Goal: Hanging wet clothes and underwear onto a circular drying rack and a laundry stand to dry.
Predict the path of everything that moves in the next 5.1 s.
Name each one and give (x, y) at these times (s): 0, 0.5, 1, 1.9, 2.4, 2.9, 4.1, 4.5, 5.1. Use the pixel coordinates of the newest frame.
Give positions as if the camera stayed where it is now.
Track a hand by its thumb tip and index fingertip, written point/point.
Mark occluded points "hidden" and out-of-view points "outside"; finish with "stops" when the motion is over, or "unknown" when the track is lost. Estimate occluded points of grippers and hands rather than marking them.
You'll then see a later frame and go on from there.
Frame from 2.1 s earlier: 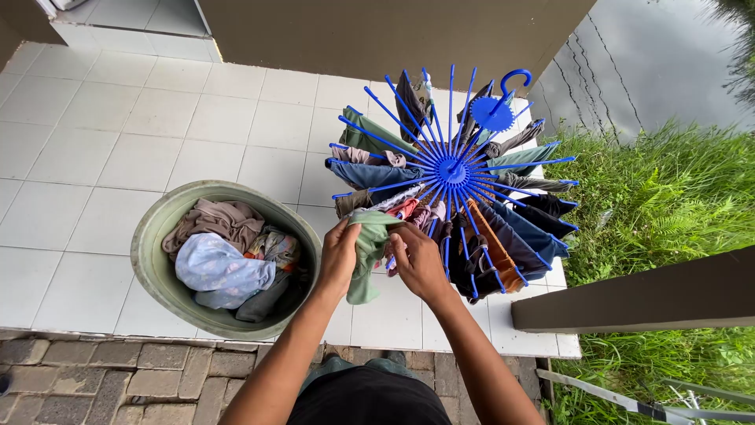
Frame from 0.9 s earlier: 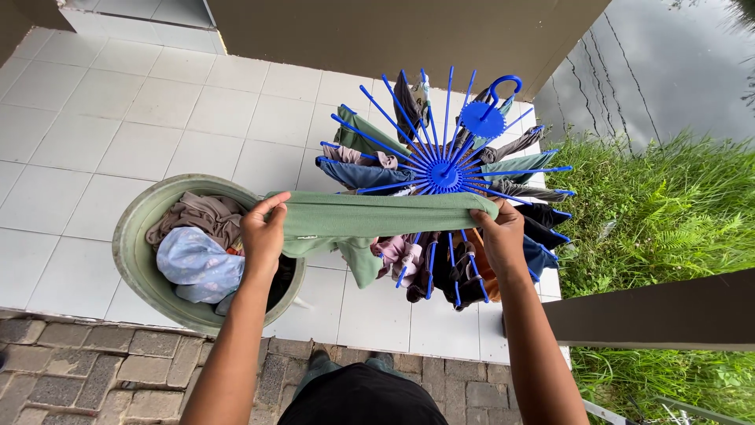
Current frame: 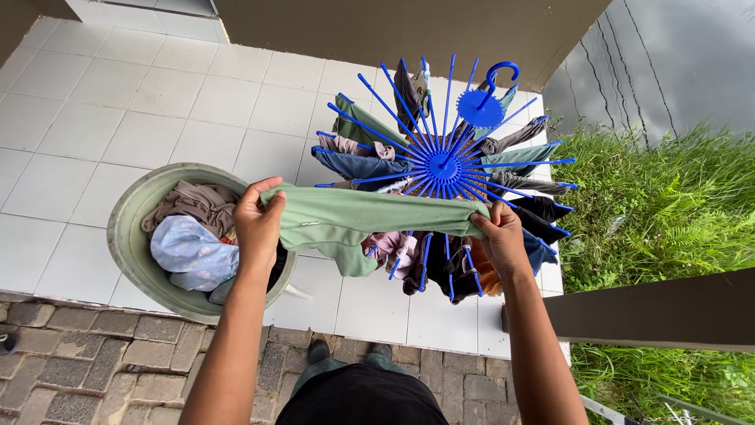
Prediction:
light green garment: (360, 220) (365, 223) (361, 225) (311, 180) (309, 142) (291, 120) (314, 124) (337, 134) (350, 139)
left hand: (285, 195)/(282, 181) (274, 186)/(286, 175) (283, 200)/(281, 193) (249, 147)/(251, 139) (253, 127)/(260, 120) (251, 112)/(248, 93) (275, 106)/(279, 96) (294, 110)/(298, 101) (326, 124)/(330, 116)
right hand: (476, 214)/(493, 223) (474, 212)/(481, 212) (468, 206)/(470, 206) (417, 170)/(411, 159) (389, 147)/(389, 137) (358, 132)/(359, 126) (370, 129)/(374, 125) (405, 158)/(405, 152) (397, 154)/(397, 145)

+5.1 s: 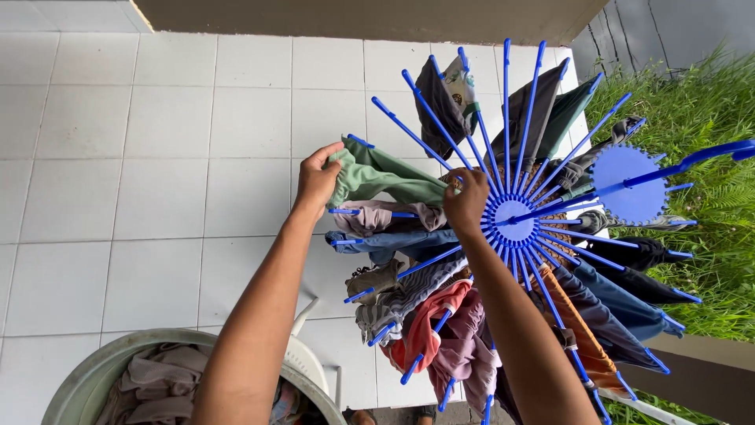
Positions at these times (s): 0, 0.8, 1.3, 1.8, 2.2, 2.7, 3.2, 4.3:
light green garment: (383, 181) (389, 169) (412, 172) (403, 168) (413, 189) stops
left hand: (341, 162)/(344, 145) (340, 154)/(342, 137) (374, 174)/(379, 151) (353, 162)/(354, 137) (357, 177)/(346, 143) (398, 249)/(376, 212) (433, 376)/(388, 336) outside
right hand: (453, 186)/(452, 173) (454, 183)/(451, 183) (475, 197)/(479, 199) (467, 197)/(471, 189) (466, 204)/(469, 184) (452, 245)/(458, 219) (458, 343)/(453, 308) (314, 415)/(300, 378)

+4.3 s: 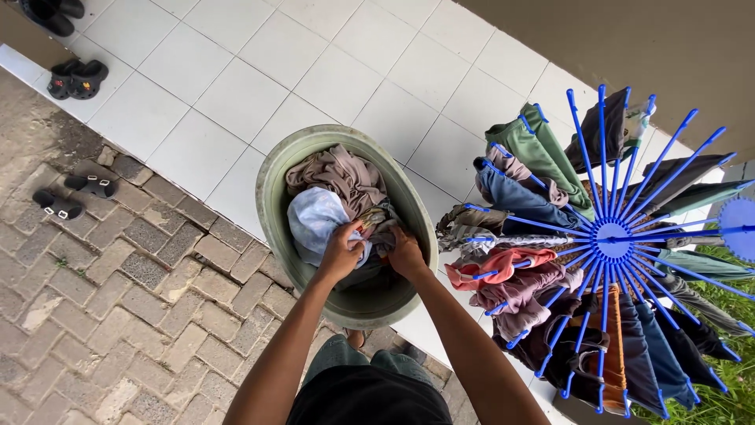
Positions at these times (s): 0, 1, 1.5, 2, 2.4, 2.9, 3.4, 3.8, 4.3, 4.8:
patterned shorts with colorful waistband: (380, 224) (421, 229) (473, 232) (520, 305) (543, 332) (606, 342) (566, 304) (564, 305) (594, 332) (610, 408)
left hand: (363, 241)/(361, 219) (393, 248)/(383, 217) (416, 235)/(409, 237) (485, 241)/(495, 232) (525, 279)/(521, 275) (587, 356)/(601, 306) (528, 260)/(536, 250) (556, 265)/(568, 243) (552, 277)/(548, 270) (587, 351)/(605, 340)
right hand: (384, 253)/(392, 225) (441, 199)/(432, 206) (575, 196)/(558, 181) (542, 313)/(539, 285) (564, 334)/(558, 324) (593, 307)/(586, 305) (598, 276)/(604, 262) (586, 288)/(572, 287) (645, 321)/(621, 313) (666, 395)/(633, 375)

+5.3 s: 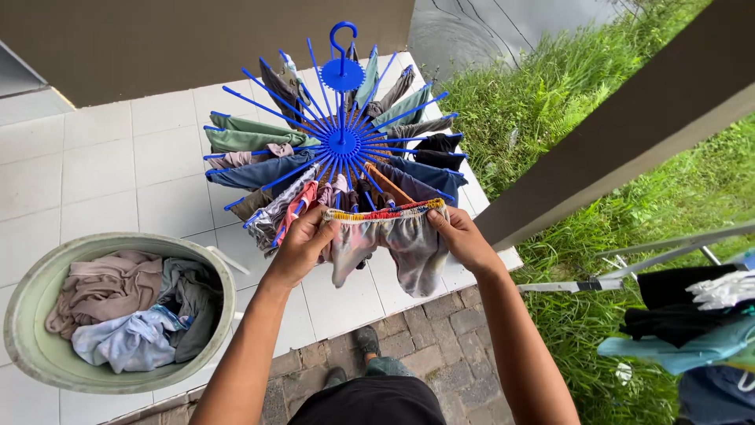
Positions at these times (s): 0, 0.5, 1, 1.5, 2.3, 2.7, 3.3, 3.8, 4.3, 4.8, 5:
patterned shorts with colorful waistband: (387, 240) (390, 278) (550, 322) (724, 424) outside outside outside outside outside outside outside
left hand: (335, 223)/(345, 222) (361, 244)/(372, 245) (529, 285)/(528, 293) (715, 365)/(706, 372) outside outside outside outside outside outside (751, 289)/(748, 281)
right hand: (432, 213)/(416, 218) (453, 263)/(435, 261) (608, 334)/(587, 328) outside outside outside outside outside outside outside outside

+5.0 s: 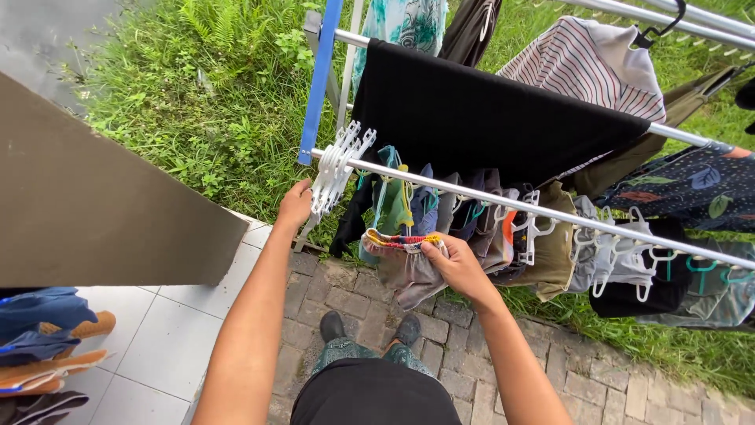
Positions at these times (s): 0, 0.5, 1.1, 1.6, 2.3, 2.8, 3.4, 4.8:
patterned shorts with colorful waistband: (405, 266) (396, 258) (384, 258) (399, 252) (433, 257) (450, 252) (438, 284) (448, 269)
white plastic clip hanger: (321, 183) (321, 168) (299, 195) (281, 201) (420, 217) (436, 214) (415, 261) (419, 234)
left hand: (308, 190)/(308, 178) (315, 188)/(322, 174) (280, 217)/(289, 216) (271, 222)/(268, 222) (393, 226)/(396, 225) (449, 220)/(455, 194) (432, 248)/(443, 244) (448, 214)/(445, 213)
right hand: (423, 246)/(417, 251) (413, 243)/(407, 249) (400, 237)/(394, 240) (412, 227)/(404, 227) (460, 223)/(452, 223) (464, 220)/(458, 217) (457, 244)/(446, 230) (480, 245)/(478, 238)

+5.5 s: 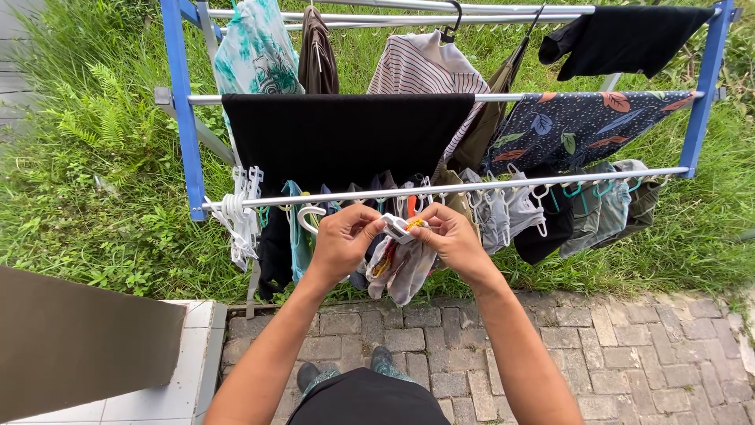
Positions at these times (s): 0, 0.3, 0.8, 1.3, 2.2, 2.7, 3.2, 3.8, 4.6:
white plastic clip hanger: (360, 240) (360, 239) (362, 238) (363, 241) (361, 257) (360, 253) (363, 251) (367, 255) (384, 224)
left hand: (382, 223)/(380, 222) (386, 226)/(382, 224) (392, 228)/(388, 226) (391, 229)/(388, 227) (373, 219)/(373, 222) (366, 220)/(366, 221) (363, 217)/(363, 220) (380, 230)/(376, 232) (315, 219)/(326, 223)
right hand: (412, 230)/(413, 225) (408, 231)/(409, 225) (409, 233)/(417, 228) (410, 227)/(410, 228) (397, 244)/(398, 211) (403, 229)/(405, 222) (406, 231)/(408, 225) (411, 227)/(416, 224) (424, 218)/(422, 210)

